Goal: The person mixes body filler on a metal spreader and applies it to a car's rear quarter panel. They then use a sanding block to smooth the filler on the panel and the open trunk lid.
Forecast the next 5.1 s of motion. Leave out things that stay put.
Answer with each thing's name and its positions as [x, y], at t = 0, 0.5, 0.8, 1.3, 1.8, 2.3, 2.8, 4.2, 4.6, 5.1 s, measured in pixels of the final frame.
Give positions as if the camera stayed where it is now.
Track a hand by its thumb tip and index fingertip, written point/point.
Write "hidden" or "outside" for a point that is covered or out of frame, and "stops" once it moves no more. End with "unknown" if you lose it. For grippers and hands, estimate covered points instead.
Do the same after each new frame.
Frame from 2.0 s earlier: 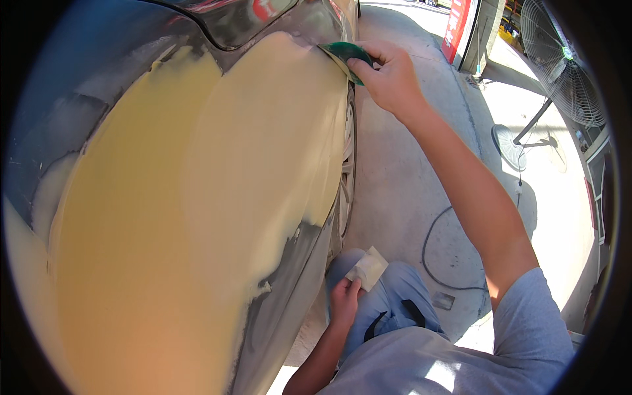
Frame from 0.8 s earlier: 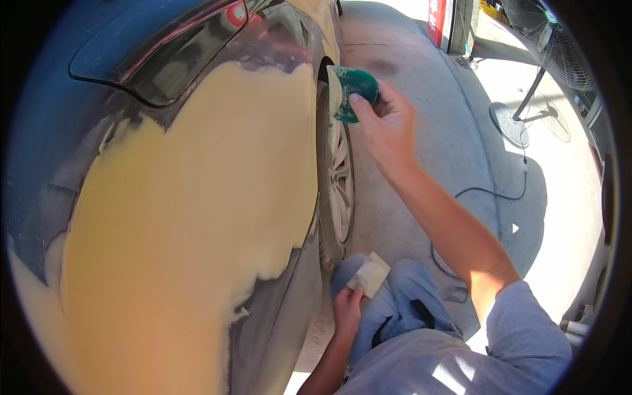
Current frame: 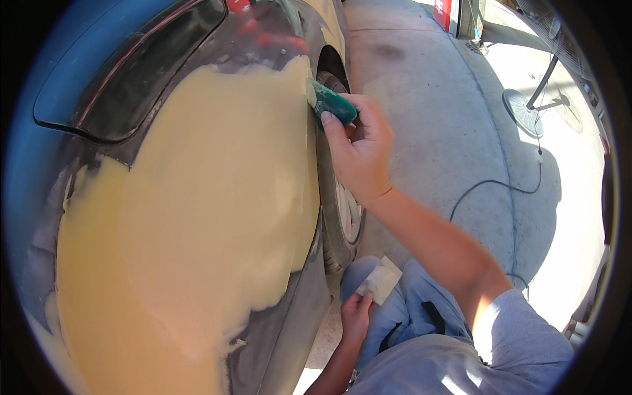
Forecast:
green plastic spreader: [331, 104] [325, 179] [343, 196] [330, 97] [343, 213] [325, 45] [318, 170] [467, 229] [460, 228] [453, 217]
metal spreader with body filler: [380, 280] [380, 282] [380, 282] [379, 282] [380, 284] [381, 282] [383, 280] [400, 268] [398, 262] [418, 274]
left hand: [369, 293]/[371, 286] [369, 294]/[372, 287] [368, 295]/[371, 290] [367, 297]/[370, 290] [368, 297]/[370, 290] [370, 294]/[373, 289] [374, 294]/[378, 291] [363, 276]/[363, 264] [362, 270]/[366, 258] [386, 274]/[392, 263]
right hand: [328, 115]/[331, 100] [332, 186]/[329, 172] [356, 187]/[348, 176] [334, 103]/[326, 91] [354, 202]/[345, 195] [331, 48]/[326, 42] [339, 174]/[321, 162] [469, 232]/[455, 229] [465, 229]/[449, 223] [457, 216]/[449, 220]

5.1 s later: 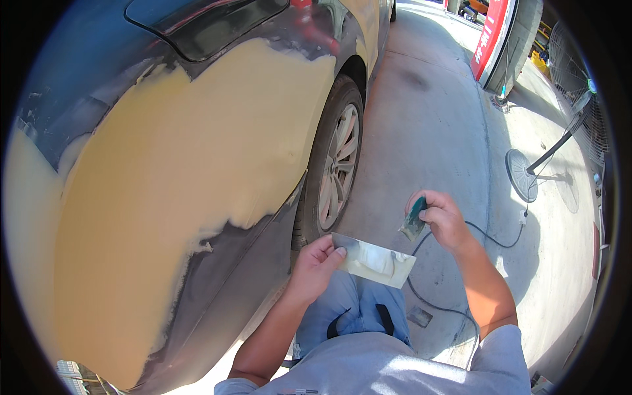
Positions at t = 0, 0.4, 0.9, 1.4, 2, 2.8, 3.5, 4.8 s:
green plastic spreader: [415, 218] [382, 165] [333, 42] [272, 199] [269, 223] [185, 215] [279, 204] [182, 180]
metal spreader with body filler: [372, 261] [369, 282] [348, 289] [350, 290] [353, 290] [356, 284] stops
left hand: [345, 251]/[352, 244] [343, 271]/[350, 267] [328, 283]/[334, 277] [332, 283]/[337, 278] [331, 280]/[335, 274] [334, 280]/[338, 273] stops
right hand: [419, 218]/[411, 219] [388, 156]/[379, 153] [339, 44]/[336, 34] [291, 214]/[267, 194] [285, 238]/[268, 240] [215, 225]/[163, 231] [294, 223]/[274, 225] [215, 184]/[168, 187]

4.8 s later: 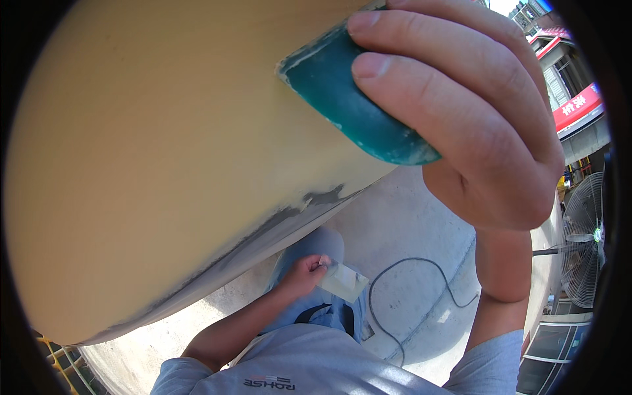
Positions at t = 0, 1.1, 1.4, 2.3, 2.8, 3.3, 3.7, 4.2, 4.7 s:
green plastic spreader: [360, 89] [451, 147] [467, 184] [453, 253] [449, 207] [450, 252] [446, 265] [397, 323] hidden
metal spreader with body filler: [343, 281] [342, 280] [368, 274] [400, 254] [378, 280] [360, 271] [364, 281] [392, 320] hidden
left hand: [325, 269]/[332, 264] [325, 269]/[332, 265] [343, 263]/[350, 258] [376, 235]/[382, 230] [358, 265]/[365, 260] [335, 264]/[342, 256] [337, 280]/[347, 270] [359, 327]/[365, 312] unknown
right hand: [381, 128]/[370, 87] [454, 167]/[449, 166] [473, 192]/[473, 179] [460, 263]/[455, 250] [461, 204]/[454, 191] [458, 253]/[458, 245] [455, 268]/[454, 261] [409, 320]/[402, 314] unknown

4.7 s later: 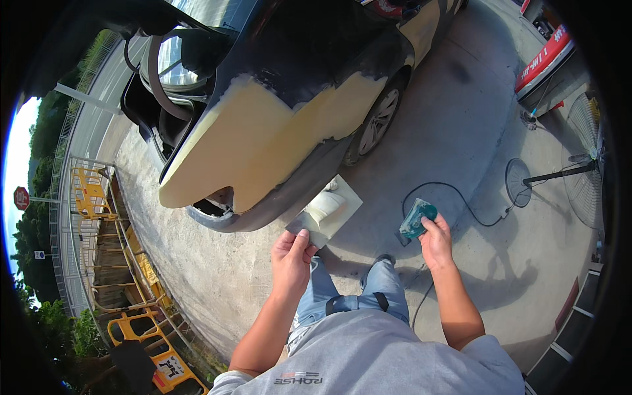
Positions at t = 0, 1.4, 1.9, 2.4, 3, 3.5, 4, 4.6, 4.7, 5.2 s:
green plastic spreader: [417, 221] [201, 214] [322, 133] [320, 110] [296, 140] [294, 158] [284, 160] [328, 103] [320, 108] [276, 141]
metal spreader with body filler: [325, 211] [205, 189] [192, 154] [195, 157] [184, 162] [183, 165] [184, 164] [182, 164] [182, 165] [174, 170]
left hand: [302, 229]/[309, 224] [190, 194]/[192, 203] [165, 162]/[173, 156] [166, 163]/[174, 156] [156, 167]/[163, 161] [156, 169]/[163, 162] [157, 168]/[164, 162] [155, 171]/[163, 166] [155, 171]/[163, 167] [149, 176]/[156, 172]
right hand: [424, 218]/[421, 209] [211, 226]/[202, 215] [319, 136]/[327, 129] [319, 114]/[325, 107] [295, 145]/[297, 139] [292, 164]/[295, 156] [286, 163]/[288, 154] [330, 104]/[330, 95] [323, 110]/[322, 100] [280, 145]/[278, 136]

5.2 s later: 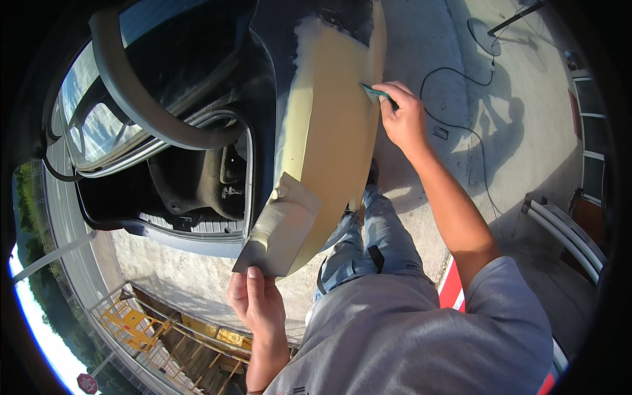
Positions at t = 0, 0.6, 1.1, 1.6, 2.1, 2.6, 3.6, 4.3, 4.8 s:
green plastic spreader: [376, 94] [362, 170] [394, 168] [408, 204] [404, 159] [386, 29] [337, 214] [386, 235] [396, 223]
metal spreader with body filler: [278, 227] [273, 236] [275, 231] [339, 225] [326, 209] [293, 244] [266, 262] [321, 251] [316, 252]
left hand: [247, 271]/[252, 256] [241, 279]/[242, 263] [248, 260]/[251, 245] [291, 226]/[298, 217] [274, 219]/[280, 206] [246, 264]/[248, 252] [225, 280]/[228, 269] [281, 248]/[289, 245] [277, 244]/[285, 234]
right hand: [385, 96]/[377, 87] [373, 176]/[365, 166] [398, 174]/[393, 156] [425, 201]/[404, 195] [420, 153]/[402, 148] [390, 32]/[386, 24] [351, 223]/[343, 210] [394, 239]/[382, 230] [402, 221]/[387, 222]

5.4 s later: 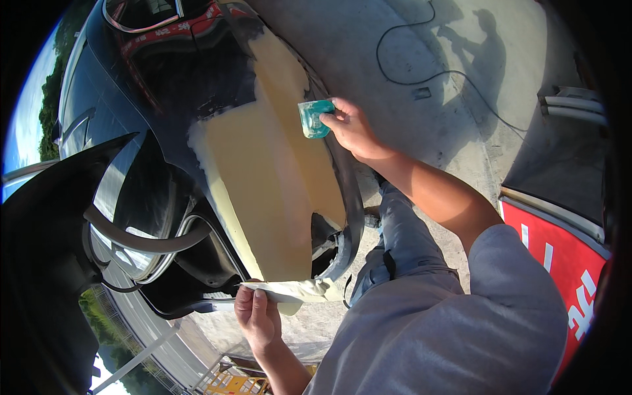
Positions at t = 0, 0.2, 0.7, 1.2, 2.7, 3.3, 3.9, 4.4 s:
green plastic spreader: [316, 118] [290, 75] [269, 74] [284, 94] [326, 196] [360, 201] [419, 267] [429, 263]
metal spreader with body filler: [286, 292] [278, 296] [277, 298] [282, 305] [292, 323] [305, 307] [368, 297] [383, 309]
left hand: [258, 290]/[260, 282] [250, 299]/[250, 290] [248, 303]/[248, 298] [252, 311]/[252, 306] [260, 329]/[261, 323] [277, 313]/[280, 306] [329, 310]/[335, 302] [353, 325]/[357, 317]
right hand: [319, 117]/[315, 112] [294, 77]/[290, 70] [274, 77]/[269, 72] [289, 96]/[284, 90] [339, 200]/[328, 195] [369, 200]/[362, 189] [432, 256]/[417, 263] [441, 261]/[425, 262]

